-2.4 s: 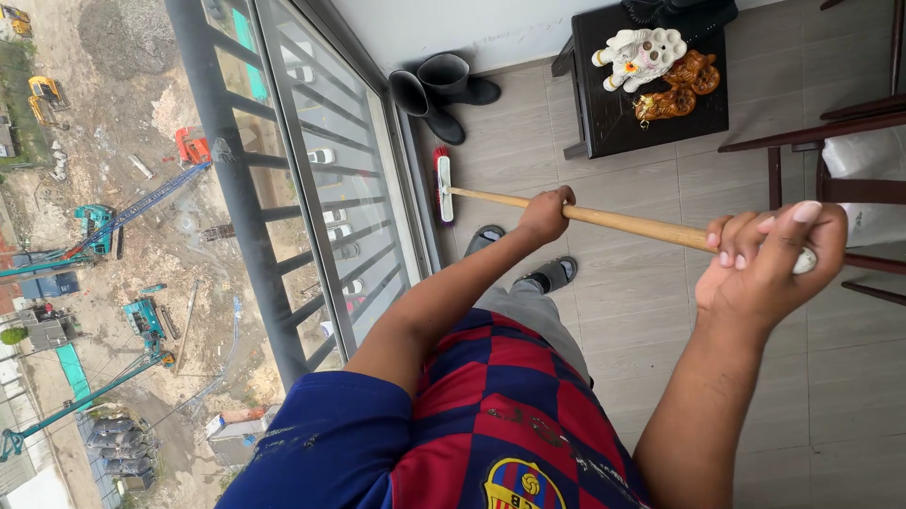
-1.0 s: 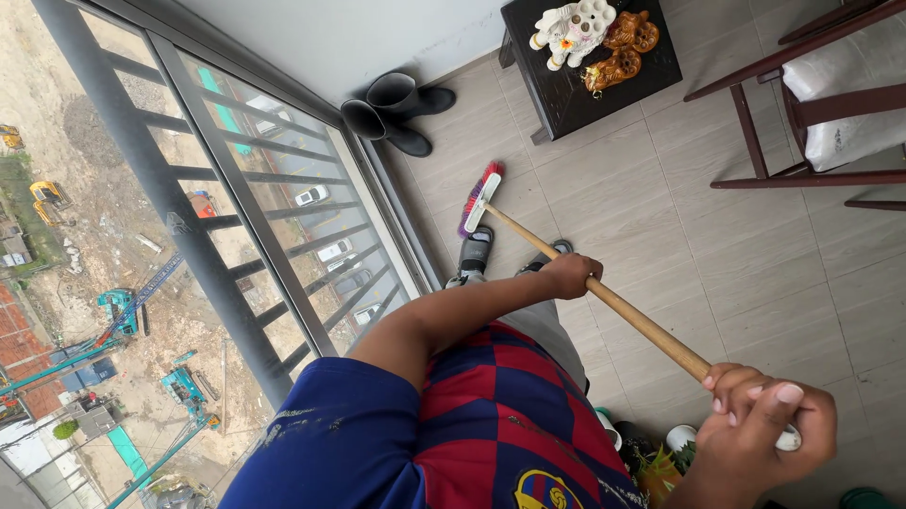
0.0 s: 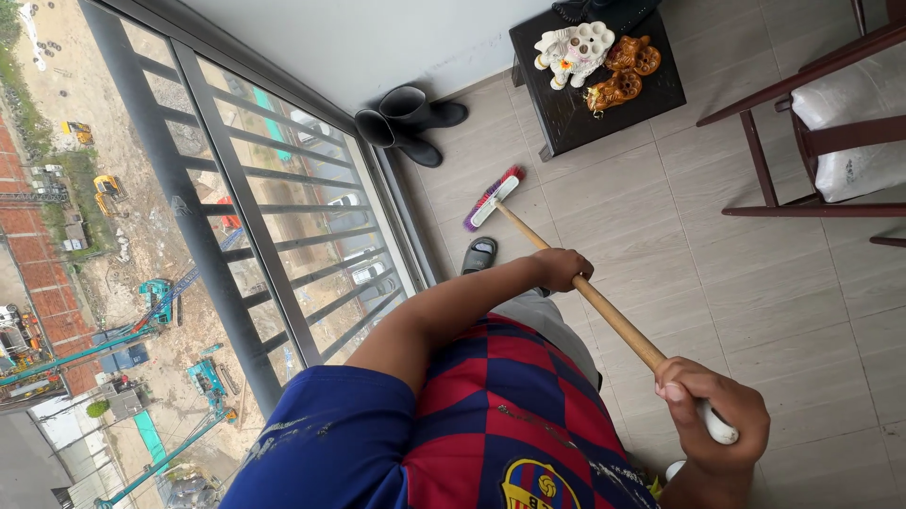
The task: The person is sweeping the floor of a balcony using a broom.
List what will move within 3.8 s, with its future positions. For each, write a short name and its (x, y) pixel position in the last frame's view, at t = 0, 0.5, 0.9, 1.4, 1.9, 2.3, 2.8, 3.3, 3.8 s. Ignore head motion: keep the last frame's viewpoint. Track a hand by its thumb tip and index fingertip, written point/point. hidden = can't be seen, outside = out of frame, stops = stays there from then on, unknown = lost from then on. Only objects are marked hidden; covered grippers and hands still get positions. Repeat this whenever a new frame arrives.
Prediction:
broom with wooden handle: (586, 288) (554, 250) (592, 260) (552, 239) (593, 279) (550, 293) (555, 321) (544, 296) (651, 285)
left hand: (577, 287)/(583, 285) (538, 242)/(539, 237) (577, 259)/(581, 255) (539, 229)/(539, 224) (591, 272)/(597, 266) (551, 283)/(554, 271) (553, 314)/(560, 312) (536, 279)/(544, 274) (527, 280)/(522, 249)
right hand: (668, 382)/(672, 390) (630, 315)/(639, 322) (684, 336)/(691, 339) (640, 309)/(647, 322) (707, 369)/(700, 378) (652, 421)/(652, 429) (624, 458)/(616, 457) (596, 425)/(602, 427) (700, 386)/(716, 396)

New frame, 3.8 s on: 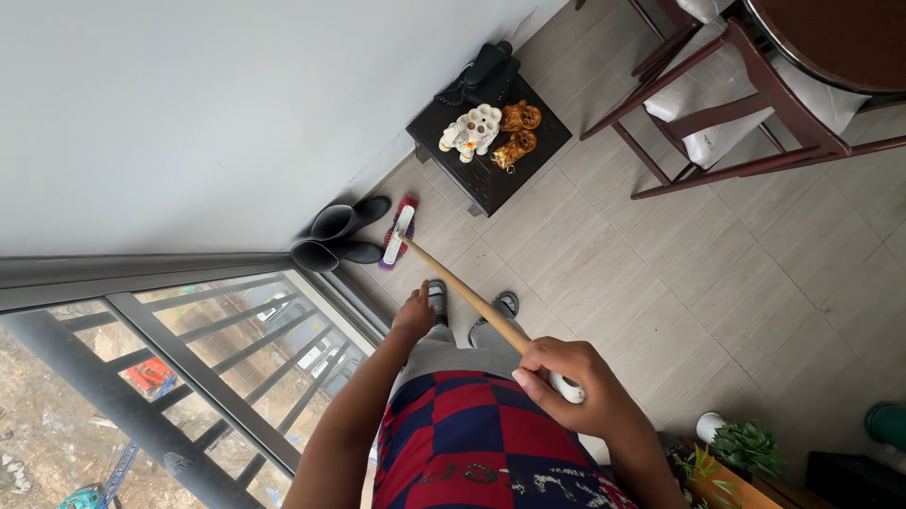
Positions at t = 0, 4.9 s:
broom with wooden handle: (467, 294) (485, 196)
left hand: (432, 309)/(424, 280) (413, 334)/(411, 340)
right hand: (518, 380)/(533, 387) (584, 217)/(597, 220)

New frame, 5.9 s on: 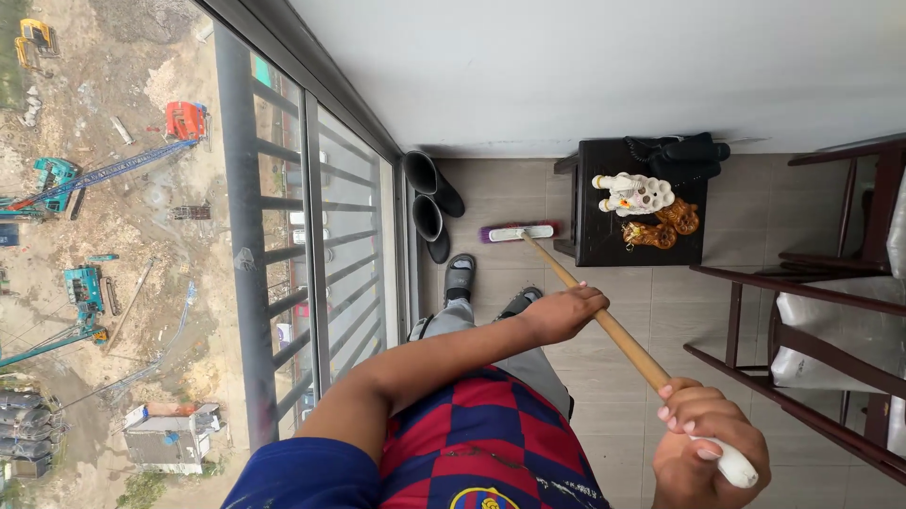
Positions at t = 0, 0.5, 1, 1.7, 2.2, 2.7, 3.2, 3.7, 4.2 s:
broom with wooden handle: (606, 320) (519, 274) (523, 291) (498, 274) (473, 258) (468, 292) (460, 300) (487, 332) (506, 355)
left hand: (591, 313)/(603, 306) (513, 265)/(527, 254) (524, 286)/(527, 280) (503, 274)/(507, 267) (480, 256)/(485, 252) (480, 289)/(483, 285) (471, 290)/(472, 285) (480, 331)/(487, 329) (507, 353)/(492, 338)
right hand: (707, 448)/(693, 425) (540, 398)/(542, 383) (548, 367)/(548, 393) (508, 348)/(505, 372) (470, 341)/(466, 366) (439, 396)/(450, 421) (439, 435)/(455, 460) (479, 450)/(498, 470) (506, 474)/(528, 495)

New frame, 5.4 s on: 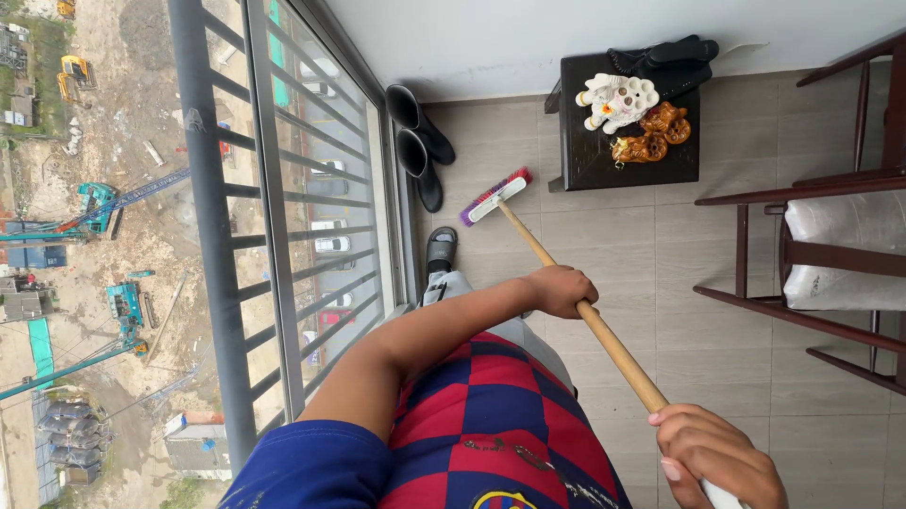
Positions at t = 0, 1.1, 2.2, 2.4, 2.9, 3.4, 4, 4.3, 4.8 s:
broom with wooden handle: (590, 317) (569, 315) (584, 296) (568, 296) (589, 300) (572, 288) (588, 280) (581, 297) (541, 319)
left hand: (583, 316)/(574, 310) (588, 312)/(560, 311) (594, 289)/(583, 289) (569, 292)/(572, 285) (583, 294)/(587, 290) (567, 284)/(576, 276) (579, 274)/(583, 270) (572, 293)/(580, 288) (553, 320)/(542, 312)
right hand: (659, 443)/(682, 478) (631, 456)/(652, 483) (657, 410)/(652, 452) (618, 396)/(618, 427) (652, 409)/(653, 449) (597, 378)/(616, 408) (643, 386)/(644, 419) (623, 395)/(631, 426) (578, 462)/(603, 497)

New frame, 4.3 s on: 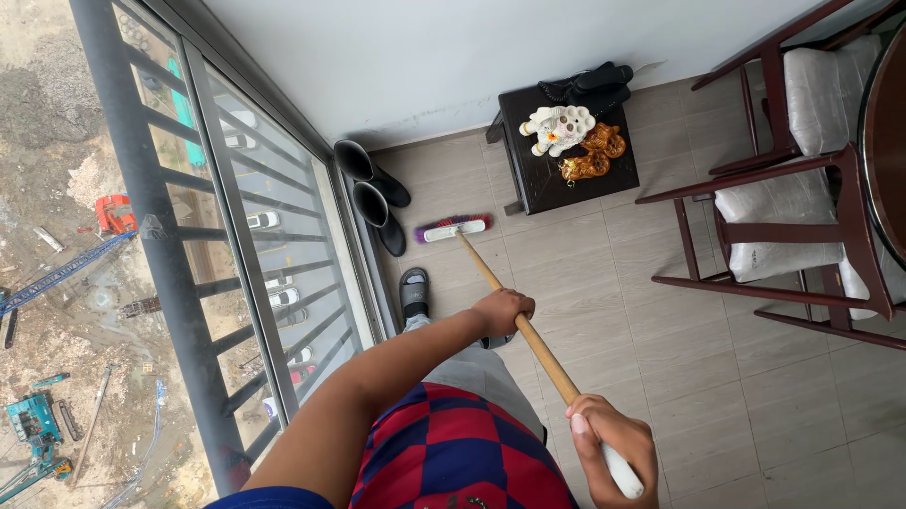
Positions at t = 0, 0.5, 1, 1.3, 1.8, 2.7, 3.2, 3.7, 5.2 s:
broom with wooden handle: (527, 328) (492, 356) (450, 340) (480, 360) (432, 350) (459, 352) (485, 372) (481, 358) (474, 324)
left hand: (518, 324)/(524, 318) (504, 353)/(493, 347) (450, 329)/(452, 326) (476, 347)/(477, 344) (423, 335)/(425, 332) (449, 337)/(446, 334) (472, 357)/(474, 356) (474, 335)/(468, 336) (464, 312)/(467, 305)
right hand: (576, 420)/(587, 449) (545, 496)/outside (478, 479)/(498, 495) (499, 501)/outside (479, 467)/(500, 481) (521, 481)/(546, 491) (543, 505)/outside outside (517, 430)/(531, 450)

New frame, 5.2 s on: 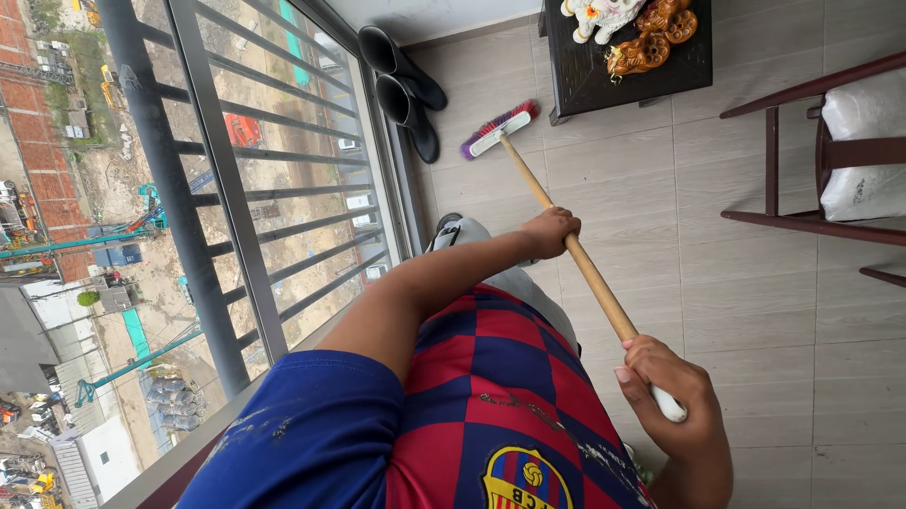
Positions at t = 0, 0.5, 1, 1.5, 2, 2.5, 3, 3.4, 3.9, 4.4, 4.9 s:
broom with wooden handle: (576, 252) (590, 254) (539, 224) (517, 193) (517, 189) (513, 173) (526, 183) (553, 207) (537, 194) (613, 273) (592, 234)
left hand: (567, 242)/(571, 236) (579, 248)/(580, 245) (537, 220)/(538, 217) (522, 203)/(524, 197) (514, 190)/(523, 190) (513, 178)/(519, 171) (522, 187)/(529, 185) (541, 214)/(550, 210) (512, 180)/(522, 180) (573, 258)/(577, 262) (553, 215)/(563, 219)
right hand: (617, 362)/(633, 385) (667, 363)/(663, 390) (574, 309)/(571, 327) (551, 294)/(540, 324) (546, 258)/(535, 282) (542, 261)/(534, 290) (564, 261)/(550, 283) (606, 297)/(594, 332) (555, 318)/(563, 330) (654, 426)/(656, 441) (632, 373)/(638, 383)

